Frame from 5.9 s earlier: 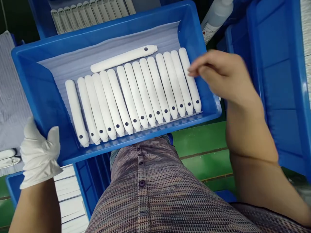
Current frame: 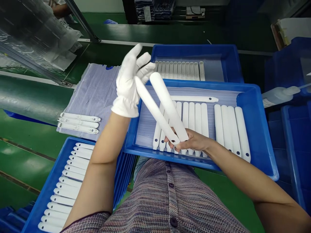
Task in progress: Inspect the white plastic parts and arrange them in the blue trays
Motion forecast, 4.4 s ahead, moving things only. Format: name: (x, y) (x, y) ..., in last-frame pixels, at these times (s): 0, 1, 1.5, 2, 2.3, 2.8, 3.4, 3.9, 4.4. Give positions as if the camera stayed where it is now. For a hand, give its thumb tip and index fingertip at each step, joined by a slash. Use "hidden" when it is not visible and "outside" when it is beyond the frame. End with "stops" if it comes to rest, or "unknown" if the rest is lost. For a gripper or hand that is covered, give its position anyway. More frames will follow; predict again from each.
long white plastic part: (156, 111) (164, 104) (169, 110) (170, 109) (170, 106) (169, 107) (168, 112) (176, 112) (175, 111)
long white plastic part: (169, 107) (186, 102) (188, 109) (183, 111) (189, 108) (182, 109) (184, 112) (203, 78) (207, 76)
left hand: (138, 55)/(149, 50) (163, 90)/(179, 99) (170, 98)/(182, 102) (175, 102)/(177, 97) (170, 99)/(177, 96) (169, 99)/(176, 94) (175, 108)/(185, 105) (183, 116)/(188, 119) (181, 115)/(185, 121)
right hand: (177, 149)/(165, 140) (190, 114)/(185, 107) (190, 114)/(182, 105) (183, 113)/(179, 108) (187, 112)/(188, 107) (181, 122)/(182, 103) (181, 125)/(182, 108) (193, 87)/(201, 62) (188, 90)/(202, 64)

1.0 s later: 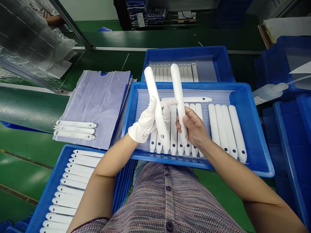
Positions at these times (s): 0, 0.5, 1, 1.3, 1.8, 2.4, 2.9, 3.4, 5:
long white plastic part: (156, 107) (162, 112) (164, 111) (163, 108) (163, 109) (161, 115) (169, 113) (169, 113) (136, 125)
long white plastic part: (179, 104) (182, 110) (177, 112) (182, 110) (176, 110) (178, 113) (191, 80) (195, 77) (142, 126)
left hand: (154, 93)/(171, 101) (162, 100)/(174, 103) (167, 104)/(170, 99) (163, 102)/(170, 98) (162, 102)/(168, 96) (166, 111)/(178, 106) (175, 117)/(181, 120) (173, 116)/(178, 123) (139, 118)/(145, 109)
right hand: (182, 116)/(178, 108) (182, 116)/(175, 107) (176, 115)/(172, 110) (179, 114)/(181, 108) (174, 124)/(175, 104) (175, 127)/(174, 109) (180, 90)/(187, 65) (177, 93)/(188, 67) (142, 122)/(141, 116)

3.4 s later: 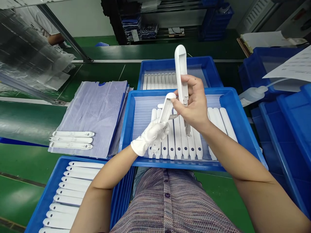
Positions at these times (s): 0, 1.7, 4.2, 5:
long white plastic part: (164, 118) (133, 133) (136, 126) (136, 126)
long white plastic part: (183, 85) (140, 132) (142, 126) (142, 126)
long white plastic part: (158, 135) (158, 135) (162, 122) (169, 99)
left hand: (168, 121)/(173, 126) (136, 124)/(142, 116) (153, 89)/(156, 90) unknown
right hand: (169, 99)/(177, 77) (140, 129)/(139, 123) (174, 158)/(160, 151) (168, 123)/(171, 109)

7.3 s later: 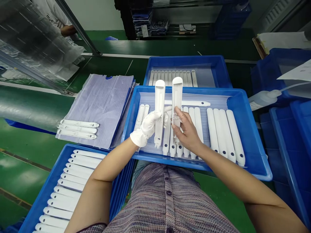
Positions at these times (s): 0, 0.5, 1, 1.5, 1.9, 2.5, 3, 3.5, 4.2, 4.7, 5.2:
long white plastic part: (159, 113) (145, 117) (158, 121) (160, 123) (160, 123) (166, 124) (160, 128) (153, 128) stops
long white plastic part: (177, 110) (152, 125) (148, 129) stops
long white plastic part: (167, 131) (167, 131) (167, 131) (167, 131) (167, 131) (167, 131) (167, 131) (167, 131) (168, 129) (158, 104) (162, 120)
long white plastic part: (173, 132) (173, 132) (173, 132) (173, 132) (173, 132) (173, 132) (173, 132) (173, 132) (174, 129) (165, 101) (171, 117)
left hand: (164, 111)/(174, 111) (149, 102)/(149, 101) (157, 99)/(156, 89) (159, 105)/(161, 90) (153, 104)/(156, 96) (150, 108)/(153, 92) (153, 129)/(156, 115) (157, 129)/(157, 115) (172, 117)/(171, 111) (151, 86)/(164, 85) (170, 86)/(164, 90)
right hand: (173, 124)/(173, 106) (149, 130)/(148, 120) (165, 131)/(160, 128) (168, 132)/(165, 134) (168, 132)/(165, 131) (168, 129)/(164, 125) (161, 130)/(159, 116) (178, 106)/(173, 104) (163, 99)/(165, 101) (169, 141)/(162, 131) (175, 147)/(167, 139)

